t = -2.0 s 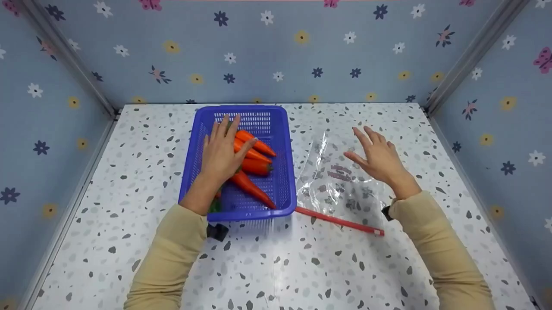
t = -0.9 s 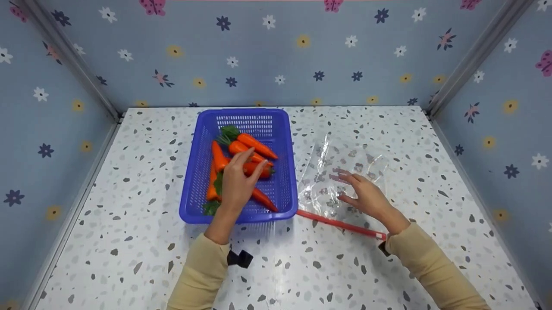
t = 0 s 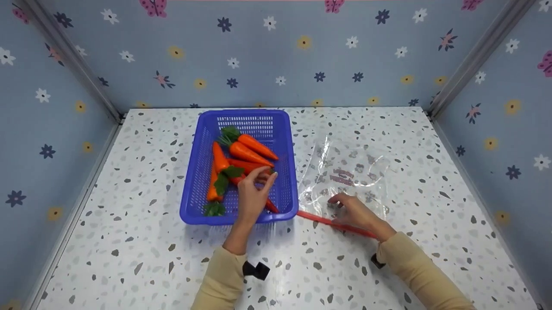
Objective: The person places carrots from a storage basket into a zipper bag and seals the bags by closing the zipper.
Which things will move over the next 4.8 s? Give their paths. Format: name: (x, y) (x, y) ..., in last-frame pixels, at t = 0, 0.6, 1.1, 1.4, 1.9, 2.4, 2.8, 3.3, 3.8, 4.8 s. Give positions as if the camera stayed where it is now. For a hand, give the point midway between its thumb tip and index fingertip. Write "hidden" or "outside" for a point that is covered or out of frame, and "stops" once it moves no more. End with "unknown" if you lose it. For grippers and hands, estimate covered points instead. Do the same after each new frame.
clear zipper bag with red seal: (344, 185) (344, 185) (344, 183) (345, 181) (342, 174) (340, 176) (334, 178) (331, 181) stops
left hand: (268, 167) (273, 172) (279, 176) (281, 177) (294, 179) (307, 180) (312, 177) (303, 176) (291, 178) (299, 175)
right hand: (323, 208) (323, 214) (327, 208) (331, 203) (333, 193) (325, 186) (321, 182) (324, 176) (343, 168) (341, 167)

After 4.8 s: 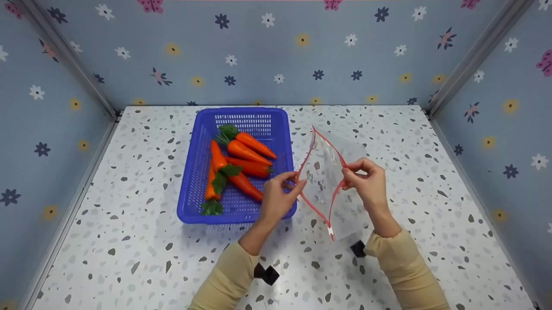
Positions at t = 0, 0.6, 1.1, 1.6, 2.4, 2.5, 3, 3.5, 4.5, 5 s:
clear zipper bag with red seal: (331, 183) (332, 183) (332, 184) (332, 185) (331, 187) (331, 187) (332, 188) (332, 186) (329, 170) (328, 168)
orange carrot with broad green leaves: (218, 158) (218, 158) (218, 158) (218, 158) (218, 157) (218, 157) (220, 157) (230, 149) (275, 157) (293, 165)
left hand: (297, 174) (272, 158) (234, 149) (215, 151) (215, 160) (216, 161) (216, 163) (223, 153) (261, 162) (277, 170)
right hand: (339, 166) (336, 165) (340, 166) (339, 167) (337, 169) (336, 170) (337, 170) (336, 167) (330, 149) (325, 147)

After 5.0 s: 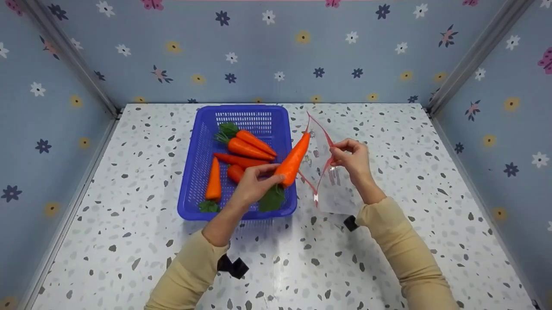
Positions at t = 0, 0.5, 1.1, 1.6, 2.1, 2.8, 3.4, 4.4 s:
orange carrot with broad green leaves: (293, 161) (300, 167) (307, 160) (309, 165) (311, 161) (312, 159) (320, 152) (331, 166)
left hand: (277, 167) (285, 166) (292, 156) (294, 149) (297, 161) (293, 149) (304, 143) (279, 134)
right hand: (325, 145) (323, 146) (321, 148) (321, 146) (325, 144) (324, 144) (325, 140) (334, 136)

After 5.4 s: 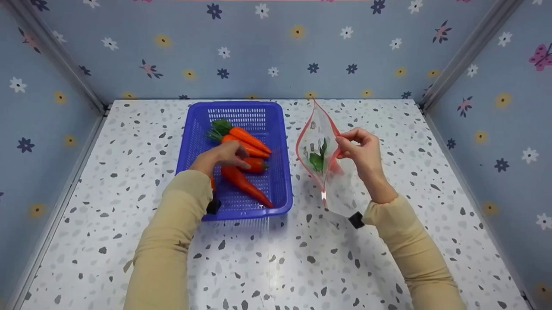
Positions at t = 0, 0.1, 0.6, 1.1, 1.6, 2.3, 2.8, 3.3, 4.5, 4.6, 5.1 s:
orange carrot with broad green leaves: (328, 164) (328, 164) (327, 164) (328, 164) (330, 164) (330, 164) (329, 165) (330, 165) (340, 166) (341, 167) (333, 169)
long dark orange leafless carrot: (247, 186) (247, 186) (246, 190) (246, 188) (245, 190) (250, 171) (251, 148) hidden (300, 163) (303, 163) (304, 157)
left hand: (244, 158) (242, 162) (231, 171) (221, 175) (219, 172) (234, 151) (234, 137) (234, 133) (276, 152) (279, 152) (289, 150)

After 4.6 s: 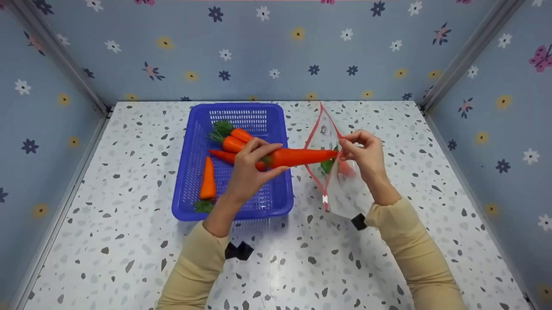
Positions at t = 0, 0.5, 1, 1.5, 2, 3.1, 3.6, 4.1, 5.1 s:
orange carrot with broad green leaves: (342, 168) (333, 170) (333, 165) (328, 166) stops
long dark orange leafless carrot: (298, 157) (306, 155) (312, 160) (324, 178) stops
long dark orange leafless carrot: (225, 157) (225, 157) (225, 157) (225, 157) (225, 157) (225, 157) (245, 159) (247, 156) (253, 146)
left hand: (280, 153) (290, 151) (299, 145) (287, 138) (265, 127) (231, 151) (228, 158) unknown
right hand: (335, 136) (334, 132) (336, 130) (338, 130) (343, 127) stops

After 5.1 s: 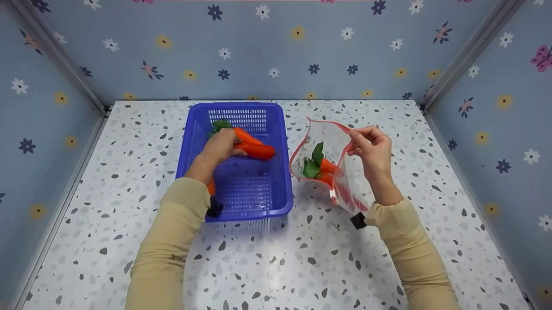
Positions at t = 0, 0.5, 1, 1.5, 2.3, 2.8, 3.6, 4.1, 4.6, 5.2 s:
long dark orange leafless carrot: (252, 151) (258, 137) (275, 139) (301, 153) (319, 158) (326, 167) (334, 177) stops
left hand: (238, 147) (242, 137) (256, 138) (283, 152) (306, 155) (318, 153) (291, 148) (253, 155) (220, 163) (209, 167)

